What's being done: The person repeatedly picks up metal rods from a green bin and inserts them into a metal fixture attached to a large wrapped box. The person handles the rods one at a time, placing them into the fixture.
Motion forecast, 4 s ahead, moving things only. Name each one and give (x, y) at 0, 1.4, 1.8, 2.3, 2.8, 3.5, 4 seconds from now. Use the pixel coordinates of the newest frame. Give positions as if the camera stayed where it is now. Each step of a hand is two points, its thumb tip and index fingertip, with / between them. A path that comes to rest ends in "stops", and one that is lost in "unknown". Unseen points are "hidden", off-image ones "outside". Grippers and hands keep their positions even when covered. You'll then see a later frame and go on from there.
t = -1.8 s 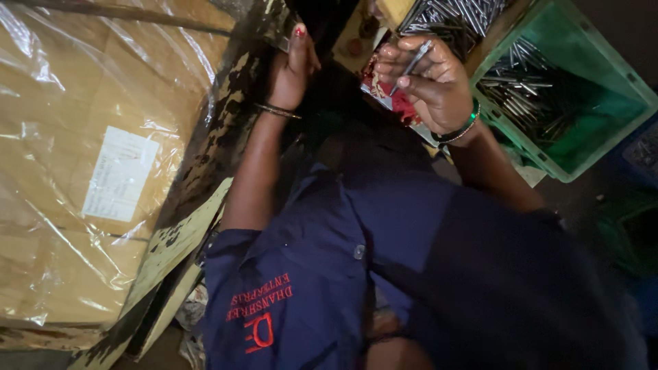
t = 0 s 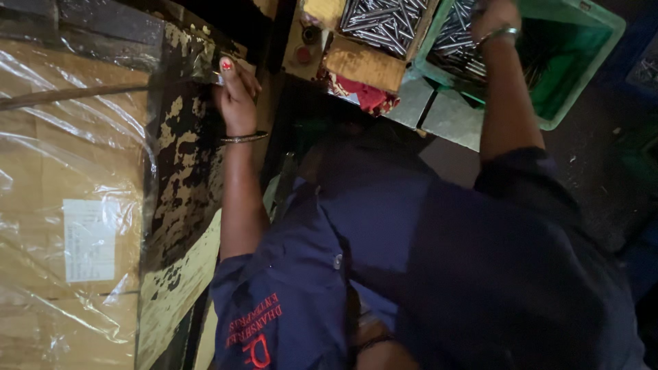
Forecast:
shiny metal rod: hidden outside outside (359, 17) (346, 2) outside outside
left hand: (224, 56)/(248, 78) (260, 41)/(279, 67) (288, 30)/(291, 15) (298, 15)/outside (295, 5)/(300, 1) (295, 3)/(311, 24) outside/(315, 20)
right hand: (473, 1)/outside (410, 1)/outside (370, 13)/(362, 4) (357, 27)/(358, 19) (343, 11)/outside (343, 2)/outside outside

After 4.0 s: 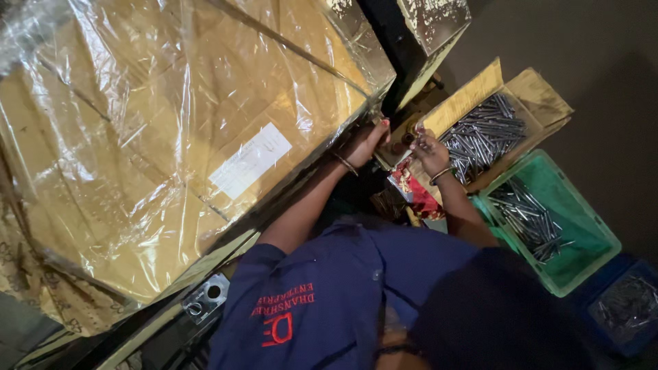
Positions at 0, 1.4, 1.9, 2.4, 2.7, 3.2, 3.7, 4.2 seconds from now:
shiny metal rod: (417, 141) (403, 144) (404, 144) (406, 143) (408, 141) stops
left hand: (385, 122)/(381, 142) (368, 117)/(364, 136) (369, 116)/(366, 135) (373, 119)/(370, 137) (376, 120)/(373, 136) (376, 120)/(373, 135) (375, 119)/(370, 133) (366, 123)/(376, 127)
right hand: (406, 139)/(408, 135) (393, 140)/(395, 137) (392, 138)/(395, 132) (397, 138)/(399, 134) (397, 138)/(399, 133) (398, 139)/(401, 134) (397, 137)/(399, 133) (397, 132)/(400, 125)

